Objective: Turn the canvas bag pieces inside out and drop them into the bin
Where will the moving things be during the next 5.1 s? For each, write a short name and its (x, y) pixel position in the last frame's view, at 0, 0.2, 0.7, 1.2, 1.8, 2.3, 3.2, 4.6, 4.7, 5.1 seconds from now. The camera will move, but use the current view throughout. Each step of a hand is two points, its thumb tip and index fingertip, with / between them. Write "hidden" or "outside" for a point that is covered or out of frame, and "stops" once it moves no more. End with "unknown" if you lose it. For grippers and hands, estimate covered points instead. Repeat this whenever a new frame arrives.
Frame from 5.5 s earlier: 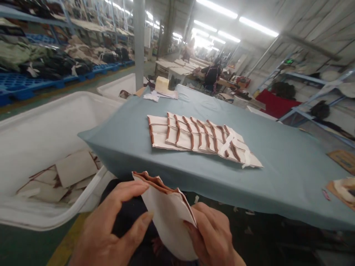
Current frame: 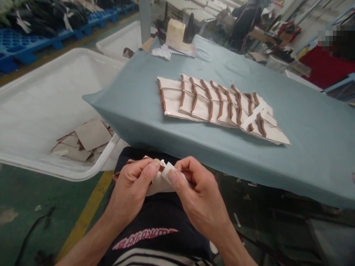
cream canvas bag piece with brown lining: (155, 183) (154, 183) (157, 182) (159, 171) (159, 171) (158, 174) (154, 181) (149, 194) stops
white fabric strip: (168, 172) (166, 173) (167, 173) (175, 170) (185, 204) (177, 205) (176, 215) (170, 228) (170, 228) (167, 216)
left hand: (160, 161)/(157, 182) (162, 163)/(156, 185) (161, 160)/(157, 181) (170, 169)/(170, 174) (167, 182)/(168, 190) (165, 183)/(165, 191) (163, 190)/(163, 198) (150, 195)/(153, 206) (150, 193)/(155, 204) (148, 183)/(153, 188)
right hand: (166, 172)/(173, 181) (166, 170)/(175, 182) (167, 169)/(175, 179) (170, 166)/(176, 176) (163, 181)/(178, 186) (168, 182)/(177, 193) (163, 185)/(175, 195) (160, 193)/(171, 192) (158, 192)/(168, 191) (159, 184)/(163, 190)

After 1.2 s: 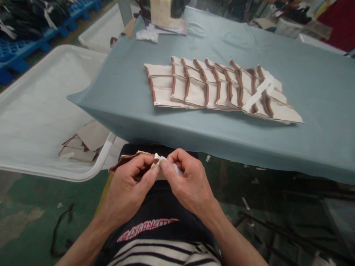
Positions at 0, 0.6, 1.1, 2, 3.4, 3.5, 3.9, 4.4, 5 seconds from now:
cream canvas bag piece with brown lining: (149, 168) (147, 168) (147, 172) (143, 179) (132, 195) (135, 195) (139, 193) (134, 197) (134, 208)
white fabric strip: (166, 166) (175, 201) (167, 203) (167, 213) (153, 231) (156, 230) (156, 215) (148, 230) (154, 238)
left hand: (159, 165)/(161, 169) (156, 179)/(159, 187) (155, 181)/(156, 188) (153, 188)/(155, 196) (134, 196)/(140, 207) (135, 194)/(141, 204) (133, 183)/(140, 188) (130, 194)/(149, 192) (130, 191)/(124, 216)
right hand: (160, 161)/(169, 171) (150, 180)/(169, 182) (157, 179)/(168, 190) (151, 184)/(168, 191) (143, 194)/(155, 192) (143, 192)/(154, 190) (149, 181)/(153, 188) (142, 194)/(149, 194) (155, 194)/(148, 206)

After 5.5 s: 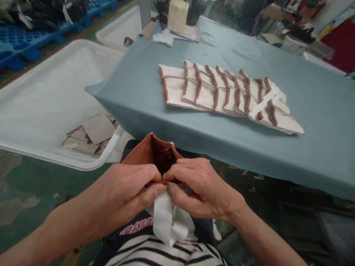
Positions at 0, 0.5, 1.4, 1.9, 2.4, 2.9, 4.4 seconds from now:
cream canvas bag piece with brown lining: (158, 181) (164, 193) (149, 189) (178, 190) (167, 187) (157, 186) (171, 191)
white fabric strip: (168, 218) (160, 228) (130, 218) (151, 195) (137, 194) (130, 205) hidden
left hand: (158, 182)/(149, 196) (161, 191)/(141, 200) (123, 173)/(109, 193) (169, 166)/(169, 174) (163, 156)/(158, 173) (159, 161)/(149, 181) (156, 174)/(170, 177)
right hand: (171, 182)/(166, 194) (169, 195)/(163, 201) (162, 189)/(177, 184) (176, 184)/(191, 176) (168, 161)/(177, 165) (165, 167)/(173, 170) (170, 178)/(180, 176)

